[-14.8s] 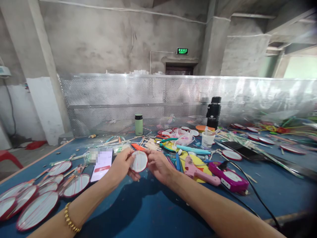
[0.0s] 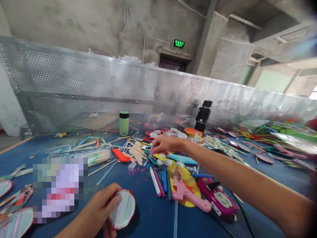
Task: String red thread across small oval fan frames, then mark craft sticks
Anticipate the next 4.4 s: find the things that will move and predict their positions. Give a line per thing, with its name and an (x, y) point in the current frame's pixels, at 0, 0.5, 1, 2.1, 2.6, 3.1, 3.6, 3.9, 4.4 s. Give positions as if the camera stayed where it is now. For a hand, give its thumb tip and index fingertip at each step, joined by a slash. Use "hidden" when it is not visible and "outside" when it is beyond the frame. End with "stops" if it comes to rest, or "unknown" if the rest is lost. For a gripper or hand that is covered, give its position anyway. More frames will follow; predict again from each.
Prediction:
small oval fan frame with red rim: (122, 209) (121, 210) (120, 210) (126, 220) (116, 217) (114, 214) (116, 211) (119, 208) (116, 209)
thin red thread: hidden hidden hidden hidden hidden hidden hidden (136, 174) (127, 183)
left hand: (128, 195)/(123, 203) (126, 195)/(122, 200) (126, 194)/(121, 199) (125, 207)/(130, 198) (117, 207)/(126, 196) (114, 203)/(123, 192) (115, 198)/(123, 189) (115, 196)/(125, 187) (125, 189)/(126, 185)
right hand: (154, 153)/(155, 155) (150, 157)/(146, 160) (147, 177)/(146, 181) (137, 178)/(137, 177) (144, 171)/(139, 171) (149, 164)/(145, 161) (145, 178)/(142, 178) (140, 174)/(139, 175) (129, 188)/(129, 188)

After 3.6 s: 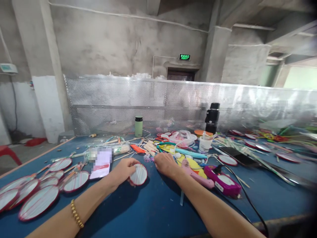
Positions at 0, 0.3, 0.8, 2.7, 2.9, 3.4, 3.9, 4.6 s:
small oval fan frame with red rim: (139, 175) (141, 174) (139, 174) (139, 174) (138, 174) (142, 163) stops
thin red thread: hidden (151, 157) (145, 158) (147, 158) (148, 159) (147, 159) (146, 162) (145, 159)
left hand: (137, 170)/(142, 167) (137, 169)/(143, 166) (144, 160)/(145, 161) (139, 188)/(142, 165) (139, 187)/(143, 167) (143, 173)/(145, 155) (143, 173)/(146, 157) (142, 172)/(148, 156)
right hand: (158, 163)/(156, 164) (154, 157)/(153, 159) (146, 161)/(147, 162) (150, 164)/(144, 153) (148, 166)/(145, 153) (148, 164)/(147, 155) (146, 168)/(143, 158) (143, 159)/(142, 163)

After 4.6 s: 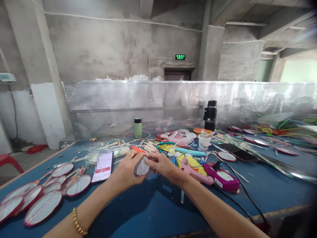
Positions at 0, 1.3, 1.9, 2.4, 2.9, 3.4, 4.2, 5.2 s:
small oval fan frame with red rim: (142, 165) (134, 155) (134, 158) (138, 163) (142, 163) (141, 167) (139, 160) (138, 159)
thin red thread: (144, 160) (137, 161) (138, 161) (141, 160) (143, 161) (142, 166) (140, 160) (139, 159)
left hand: (142, 173)/(147, 157) (138, 160)/(135, 144) (139, 165)/(136, 147) (142, 175)/(144, 153) (137, 158)/(139, 151) (142, 165)/(138, 170) (137, 161)/(137, 163) (137, 160)/(136, 162)
right hand: (143, 160)/(142, 164) (139, 165)/(143, 171) (138, 167)/(139, 171) (147, 153)/(147, 157) (147, 158)/(147, 159) (146, 161)/(143, 161) (147, 161)/(146, 165) (146, 163)/(146, 157)

